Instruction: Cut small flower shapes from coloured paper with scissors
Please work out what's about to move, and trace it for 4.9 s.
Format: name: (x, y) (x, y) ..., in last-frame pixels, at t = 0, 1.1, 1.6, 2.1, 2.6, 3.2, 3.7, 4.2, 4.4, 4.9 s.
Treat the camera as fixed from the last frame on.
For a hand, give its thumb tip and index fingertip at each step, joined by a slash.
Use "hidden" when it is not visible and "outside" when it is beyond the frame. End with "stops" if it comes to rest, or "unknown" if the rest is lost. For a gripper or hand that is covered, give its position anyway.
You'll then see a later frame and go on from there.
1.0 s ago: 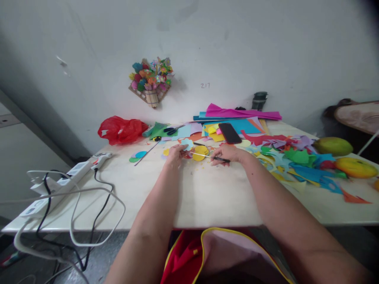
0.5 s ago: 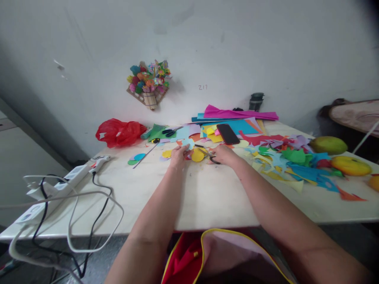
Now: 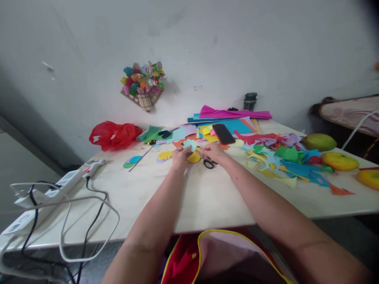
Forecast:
black-handled scissors: (205, 160) (205, 160) (205, 160) (205, 157) (206, 150) (206, 153) stops
right hand: (200, 151)/(199, 155) (200, 149)/(200, 151) (216, 149)/(214, 144) (209, 163)/(207, 158) (207, 155)/(206, 151) (200, 155)/(204, 157) stops

